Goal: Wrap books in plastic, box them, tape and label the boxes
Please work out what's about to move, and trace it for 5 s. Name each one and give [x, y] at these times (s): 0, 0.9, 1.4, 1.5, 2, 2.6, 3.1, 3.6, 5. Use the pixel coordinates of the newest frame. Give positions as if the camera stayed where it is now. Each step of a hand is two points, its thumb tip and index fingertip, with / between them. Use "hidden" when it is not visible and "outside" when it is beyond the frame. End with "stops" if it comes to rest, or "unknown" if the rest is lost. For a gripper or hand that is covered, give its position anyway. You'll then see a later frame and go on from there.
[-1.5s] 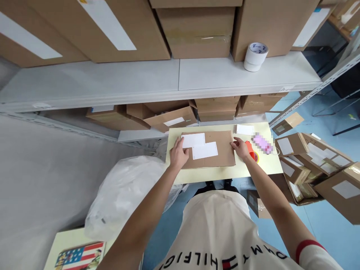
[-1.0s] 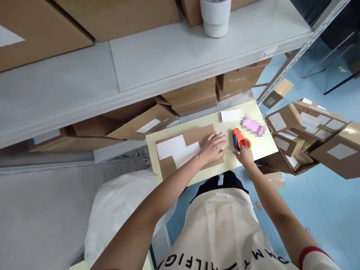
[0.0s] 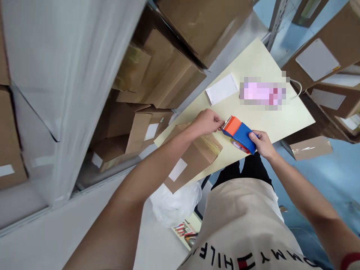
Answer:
brown cardboard box with white labels: [190, 156] [192, 148] [197, 147] [196, 147] [190, 145] [179, 169] [172, 184] [162, 168] [155, 180]
orange and blue tape dispenser: [239, 135] [234, 164] [232, 163] [232, 163] [230, 160] [211, 137] [213, 142] [207, 126] [215, 143]
left hand: [226, 124]/[220, 131] [209, 142]/[202, 145] [205, 134]/[211, 124] [206, 141]/[213, 135] [196, 158]/[196, 146] [204, 161]/[197, 138] [205, 158]/[195, 137] [190, 140]/[176, 119] [210, 163]/[198, 134]
right hand: [248, 133]/[248, 143] [238, 160]/[235, 174] [235, 159]/[235, 173] [235, 159]/[235, 173] [233, 155]/[232, 169] [212, 124]/[219, 124] [222, 149]/[217, 132] [218, 132]/[209, 116] [224, 148]/[217, 130]

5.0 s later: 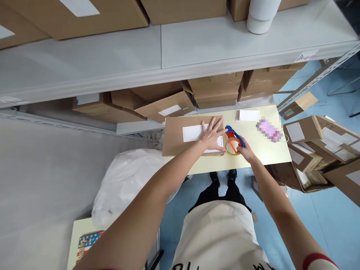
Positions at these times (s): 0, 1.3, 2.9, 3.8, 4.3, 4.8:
brown cardboard box with white labels: [193, 136] [205, 132] [192, 141] stops
orange and blue tape dispenser: [234, 141] [234, 131] [231, 131] [234, 168] [231, 149] [204, 137]
left hand: [226, 152]/[227, 129] [222, 159]/[224, 132] [223, 146]/[222, 128] [224, 141]/[221, 124] [197, 139]/[200, 139] [202, 144]/[197, 134]
right hand: [237, 149]/[236, 136] [235, 139]/[235, 127] [233, 131]/[229, 127] [240, 171]/[227, 161] [244, 161]/[239, 137] [212, 160]/[212, 147]

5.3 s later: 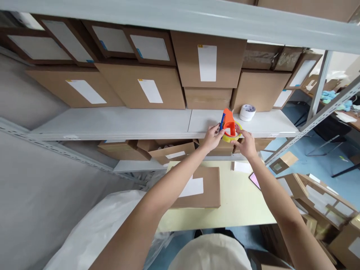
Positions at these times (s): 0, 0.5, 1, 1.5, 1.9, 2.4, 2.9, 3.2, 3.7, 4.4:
brown cardboard box with white labels: [196, 187] [196, 187] [193, 186] [204, 193] [204, 192] [208, 187] [205, 188] stops
orange and blue tape dispenser: [229, 126] [228, 117] stops
left hand: [225, 130]/[224, 126] [221, 126]/[218, 121] [164, 198]/[169, 196] [179, 196]/[178, 191] [181, 191]/[181, 192] [185, 191]/[184, 186] [192, 188]/[195, 174] [227, 169]/[229, 163] [236, 167]/[231, 166] [236, 156]/[237, 156]
right hand: [230, 139]/[234, 131] [230, 131]/[235, 120] [222, 214]/[222, 189] [228, 188]/[228, 189] [227, 187]/[229, 187] [227, 188]/[234, 180] [238, 185]/[237, 180] [243, 173]/[242, 166] [245, 175]/[240, 174] [243, 164]/[241, 164]

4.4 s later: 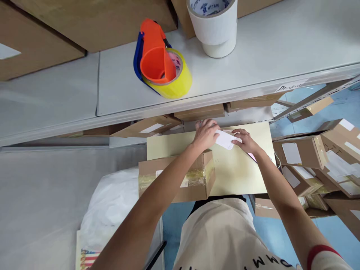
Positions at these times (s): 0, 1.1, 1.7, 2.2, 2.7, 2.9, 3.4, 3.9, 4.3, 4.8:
white adhesive label: [226, 140] [212, 133] [213, 165] [162, 220] [134, 244] [119, 253] [125, 254] [133, 243] [117, 241] [103, 240]
left hand: [218, 133]/[221, 132] [213, 125]/[215, 128] [197, 168]/[198, 160] [155, 235]/[164, 215] [124, 269]/[146, 239] outside/[146, 249] [156, 255]/[165, 251] [160, 245]/[168, 243] [139, 244]/[151, 239] [116, 245]/[132, 236]
right hand: [231, 140]/[230, 139] [235, 145]/[236, 132] [233, 156]/[236, 145] [166, 223]/[158, 216] [158, 237]/[149, 231] [148, 249]/[150, 240] [158, 252]/[159, 247] [165, 240]/[166, 236] [146, 242]/[146, 237] [127, 239]/[128, 232]

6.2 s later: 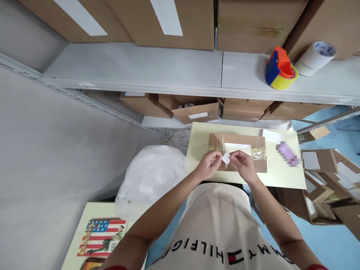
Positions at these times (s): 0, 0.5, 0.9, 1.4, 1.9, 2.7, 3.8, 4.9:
white adhesive label: [227, 157] [233, 150] [251, 152] [242, 160] [252, 154] [242, 161] [237, 148] [238, 149]
left hand: [223, 157]/[220, 161] [195, 135]/[188, 139] unknown
right hand: [230, 155]/[230, 159] [247, 149]/[248, 154] [257, 150]/[256, 155] [252, 157]/[250, 161] [269, 168]/[263, 157] [255, 160]/[251, 162] [249, 149]/[246, 150] [237, 158]/[237, 145]

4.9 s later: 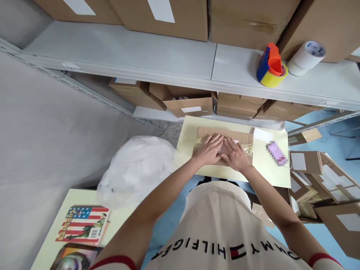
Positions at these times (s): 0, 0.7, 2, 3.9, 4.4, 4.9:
brown cardboard box with white labels: [224, 147] [224, 147] [220, 150] [358, 222] [353, 233] hidden
left hand: [221, 152]/[224, 140] [214, 163]/[219, 149] [201, 146]/[198, 142] [325, 196]/[326, 182] [249, 171]/[247, 157] [182, 203]/[177, 191]
right hand: [223, 154]/[225, 141] [231, 164]/[234, 150] [246, 153]/[249, 148] [346, 225]/[359, 229] [282, 170]/[279, 160] [194, 182]/[195, 176]

